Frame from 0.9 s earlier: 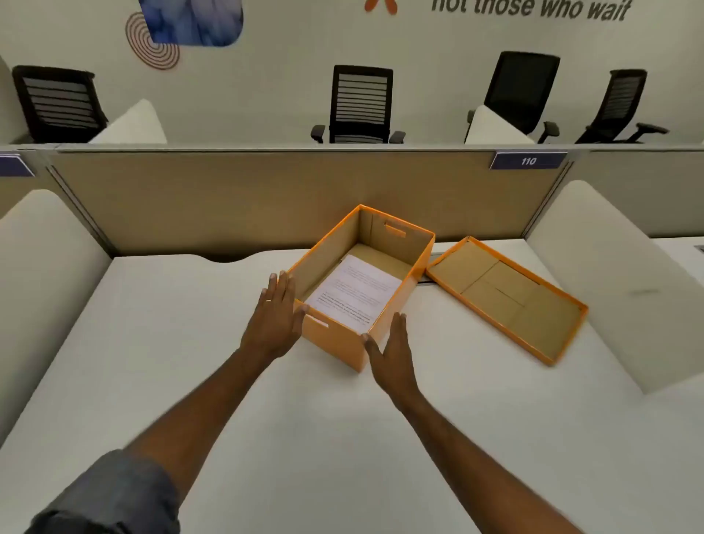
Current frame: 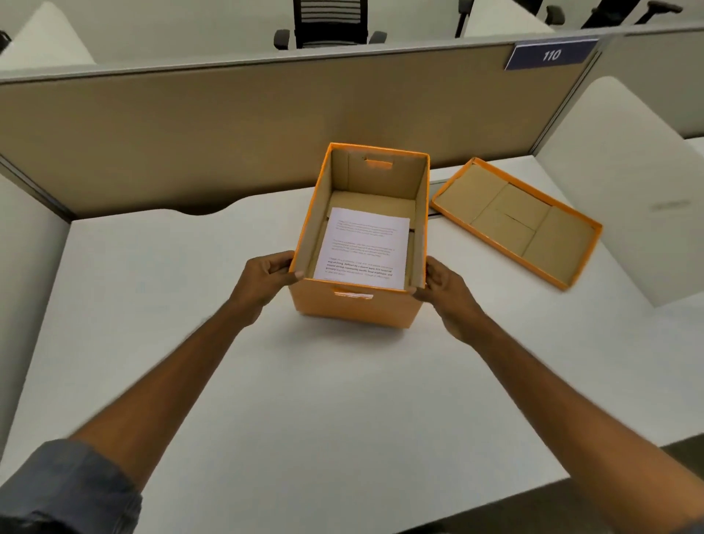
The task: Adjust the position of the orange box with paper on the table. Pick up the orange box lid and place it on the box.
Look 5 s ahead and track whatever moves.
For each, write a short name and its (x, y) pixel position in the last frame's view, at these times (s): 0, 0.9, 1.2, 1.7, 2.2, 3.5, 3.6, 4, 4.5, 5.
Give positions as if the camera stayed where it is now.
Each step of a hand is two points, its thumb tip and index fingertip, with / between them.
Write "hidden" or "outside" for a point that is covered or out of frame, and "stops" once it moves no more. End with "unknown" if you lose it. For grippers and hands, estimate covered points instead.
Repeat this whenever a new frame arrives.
orange cardboard box with paper: (361, 237) (416, 299) (404, 294) stops
orange box lid: (517, 221) (517, 221) (517, 221) (517, 221) (517, 221) (522, 231) (528, 231) (560, 214) (559, 228) (571, 161)
left hand: (303, 279)/(305, 259) (393, 384)/(375, 358) (468, 356)/(437, 320) (612, 301)/(583, 263) (614, 278)/(589, 256) (566, 278)/(516, 268) (577, 278)/(517, 265) (609, 280)/(536, 252) (616, 299)/(665, 279) (653, 232)/(652, 177)
right hand: (412, 296)/(410, 262) (515, 367)/(500, 326) (559, 327)/(561, 293) (662, 281)/(662, 257) (632, 244)/(633, 224) (609, 256)/(592, 239) (623, 256)/(598, 238) (666, 254)/(655, 225) (699, 273)/(681, 254) (617, 260)/(561, 265)

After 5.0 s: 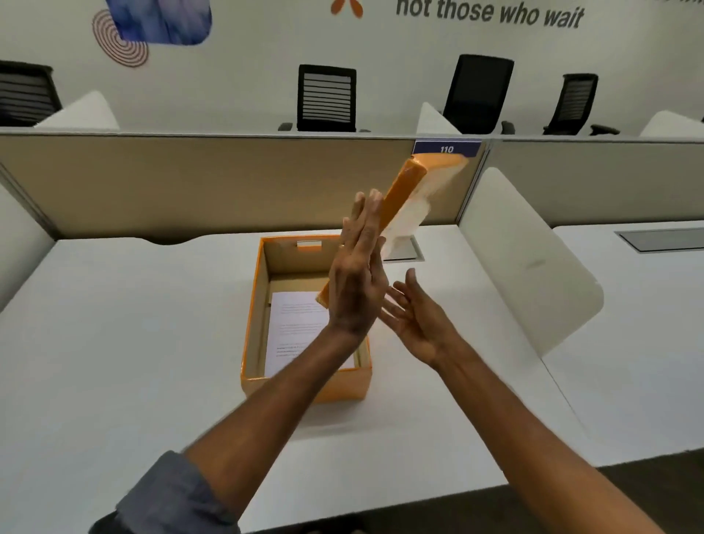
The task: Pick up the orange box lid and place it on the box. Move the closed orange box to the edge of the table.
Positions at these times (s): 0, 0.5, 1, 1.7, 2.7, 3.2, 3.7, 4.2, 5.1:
orange cardboard box with paper: (299, 317) (299, 317) (299, 317) (299, 317) (299, 317) (299, 317) (313, 390) (284, 399) (46, 328)
orange box lid: (398, 209) (322, 264) (303, 296) (308, 300) (324, 313) (315, 303) (309, 301) (276, 305) (41, 250)
left hand: (380, 239)/(364, 201) (323, 324)/(245, 320) (289, 373)/(239, 360) (249, 365)/(241, 357) (293, 279)/(287, 261) (270, 313)/(253, 287) (259, 362)/(245, 331) (213, 377)/(200, 344) outside
right hand: (406, 273)/(388, 283) (366, 308)/(378, 289) (349, 324)/(359, 301) (357, 337)/(361, 319) (323, 269)/(345, 251) (343, 312)/(359, 297) (351, 362)/(356, 345) (318, 367)/(327, 345) (56, 284)/(80, 269)

